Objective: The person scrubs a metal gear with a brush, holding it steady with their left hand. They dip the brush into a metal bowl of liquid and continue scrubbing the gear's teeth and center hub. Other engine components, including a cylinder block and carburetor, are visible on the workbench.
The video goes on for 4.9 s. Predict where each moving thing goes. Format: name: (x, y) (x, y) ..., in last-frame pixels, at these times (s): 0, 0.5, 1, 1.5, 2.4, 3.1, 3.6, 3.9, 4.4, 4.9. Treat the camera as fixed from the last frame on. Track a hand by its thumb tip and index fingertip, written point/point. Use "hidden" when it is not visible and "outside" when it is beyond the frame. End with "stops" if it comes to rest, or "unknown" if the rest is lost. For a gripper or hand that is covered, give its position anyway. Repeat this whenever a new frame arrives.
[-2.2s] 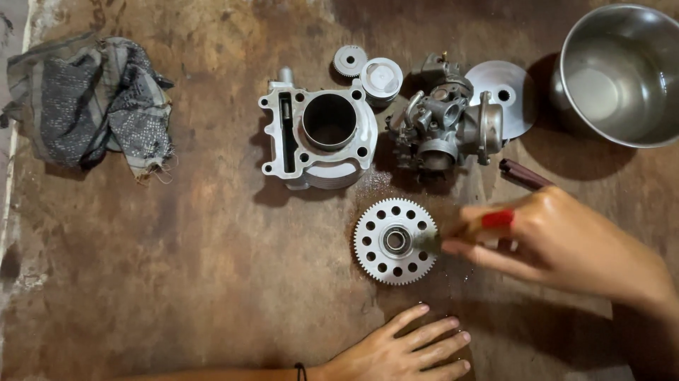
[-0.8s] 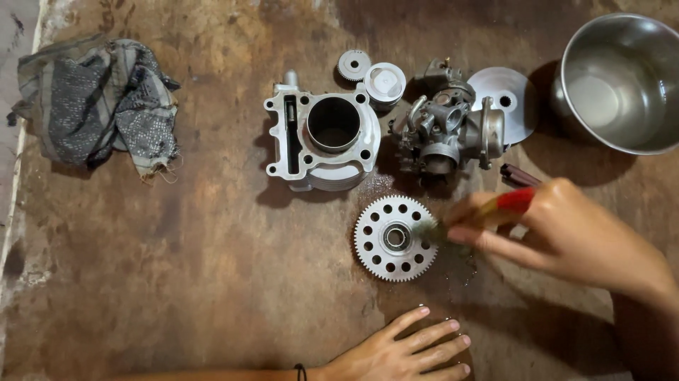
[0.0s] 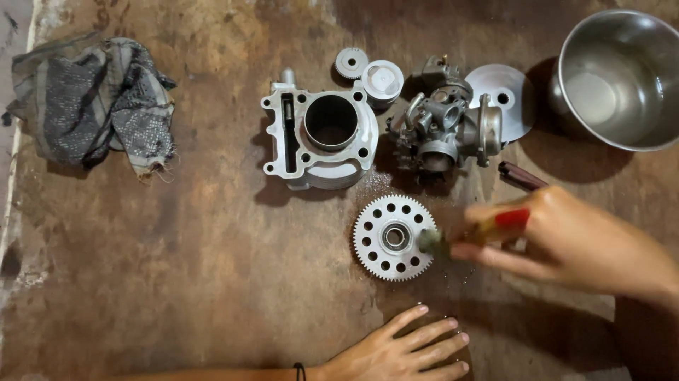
paintbrush with yellow and red handle: (477, 230) (484, 210) (480, 246) (482, 209) (475, 231) (479, 214) (475, 231) (476, 222) (477, 215) (476, 221)
right hand: (475, 253)/(459, 238) (477, 242)/(464, 234) (483, 263)/(466, 249) (472, 241)/(458, 223) (473, 261)/(456, 242) (468, 244)/(455, 231) (469, 252)/(456, 232) (460, 243)/(456, 227) (457, 237)/(450, 226) (454, 243)/(452, 229)

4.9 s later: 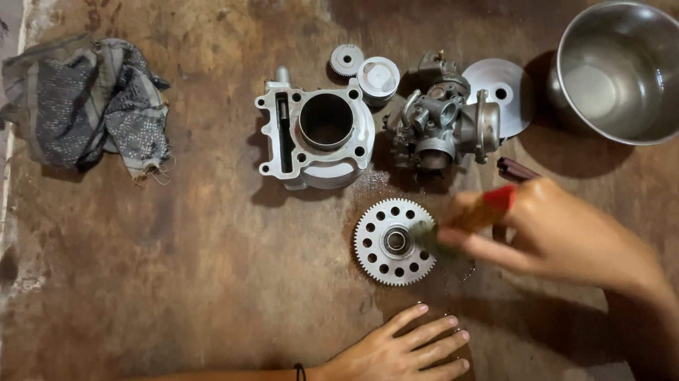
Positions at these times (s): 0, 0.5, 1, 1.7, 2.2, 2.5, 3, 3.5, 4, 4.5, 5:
paintbrush with yellow and red handle: (471, 217) (470, 214) (466, 198) (468, 207) (475, 219) (466, 236) (466, 231) (455, 276) (469, 220) (461, 241) (449, 258)
right hand: (449, 240)/(448, 225) (449, 240)/(449, 226) (442, 221)/(442, 205) (450, 228)/(455, 218) (461, 247)/(446, 231) (465, 259)/(447, 239) (461, 261)/(459, 239) (464, 290)/(448, 274) (464, 255)/(458, 237) (447, 259)/(440, 244) (441, 249)/(435, 242)

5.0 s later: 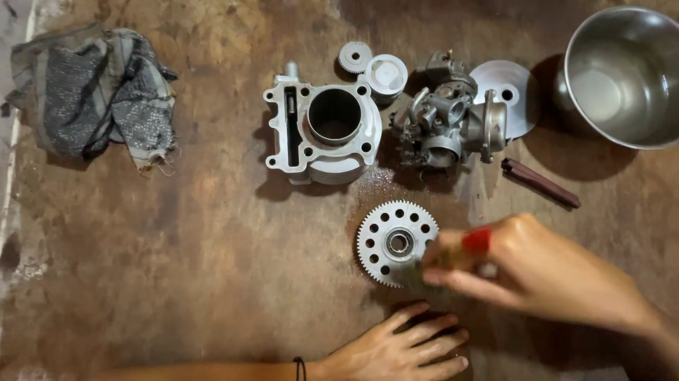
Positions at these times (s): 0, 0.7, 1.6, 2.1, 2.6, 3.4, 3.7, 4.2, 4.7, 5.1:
paintbrush with yellow and red handle: (451, 256) (455, 231) (444, 262) (457, 257) (471, 218) (475, 226) (472, 221) (468, 263) (479, 221) (474, 235)
right hand: (443, 247)/(437, 240) (433, 251)/(440, 235) (440, 275)/(430, 262) (457, 278)/(449, 256) (455, 248)/(456, 227) (460, 255)/(460, 230) (465, 253)/(474, 225) (467, 266)/(467, 237) (468, 250)/(461, 227) (470, 251)/(468, 237)

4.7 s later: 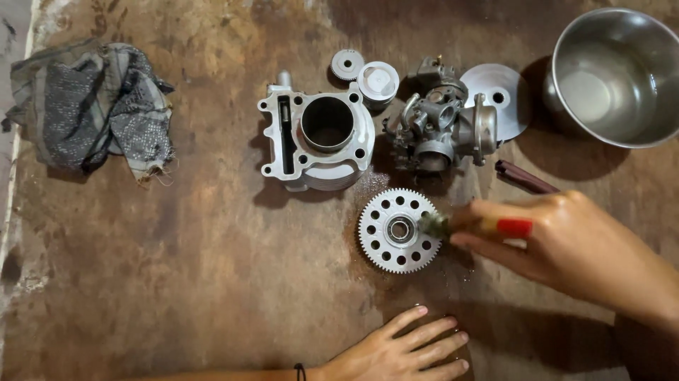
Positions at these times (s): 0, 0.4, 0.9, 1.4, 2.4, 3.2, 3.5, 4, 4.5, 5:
paintbrush with yellow and red handle: (477, 225) (472, 240) (473, 214) (471, 231) (477, 246) (481, 219) (481, 215) (474, 244) (477, 212) (478, 237)
right hand: (467, 254)/(460, 232) (468, 256)/(467, 242) (468, 239)/(456, 222) (466, 250)/(459, 226) (477, 261)/(468, 241) (475, 251)/(471, 226) (472, 244)/(466, 226) (484, 264)/(475, 245) (469, 239)/(464, 224) (484, 260)/(461, 245)

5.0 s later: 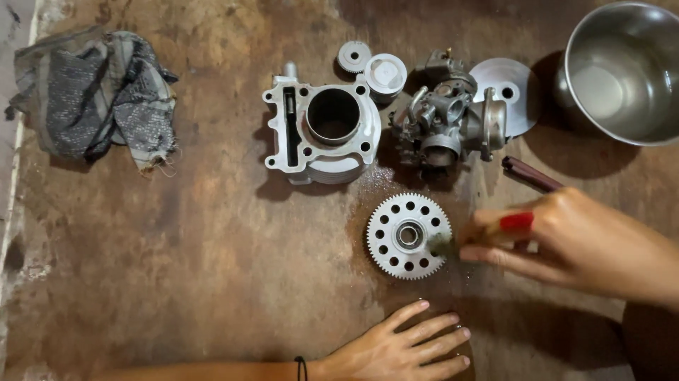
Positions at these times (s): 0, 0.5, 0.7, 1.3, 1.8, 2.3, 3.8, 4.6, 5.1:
paintbrush with yellow and red handle: (484, 233) (481, 208) (486, 216) (475, 234) (478, 222) (484, 210) (475, 265) (474, 230) (471, 231)
right hand: (490, 256)/(466, 240) (468, 233)/(456, 214) (473, 241)/(459, 225) (468, 257)/(459, 241) (465, 250)/(455, 238) (472, 238)/(462, 219) (460, 280)/(455, 261) (466, 260)/(468, 238) (464, 254)/(466, 240)

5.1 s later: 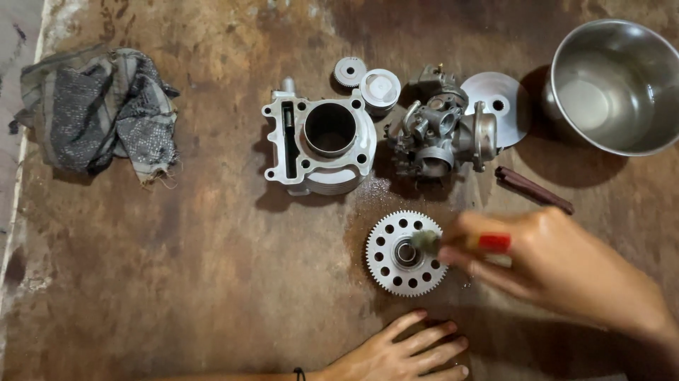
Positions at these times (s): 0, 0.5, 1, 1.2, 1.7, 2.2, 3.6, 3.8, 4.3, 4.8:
paintbrush with yellow and red handle: (463, 242) (461, 254) (448, 231) (438, 255) (436, 293) (449, 278) (441, 274) (445, 283) (447, 260) (456, 304)
right hand: (456, 265)/(458, 251) (456, 278)/(455, 260) (445, 248)/(443, 230) (438, 267)/(433, 241) (455, 302)/(406, 272) (453, 298)/(411, 271) (459, 289)/(400, 271) (454, 306)/(420, 290) (454, 283)/(419, 267) (456, 327)/(425, 309)

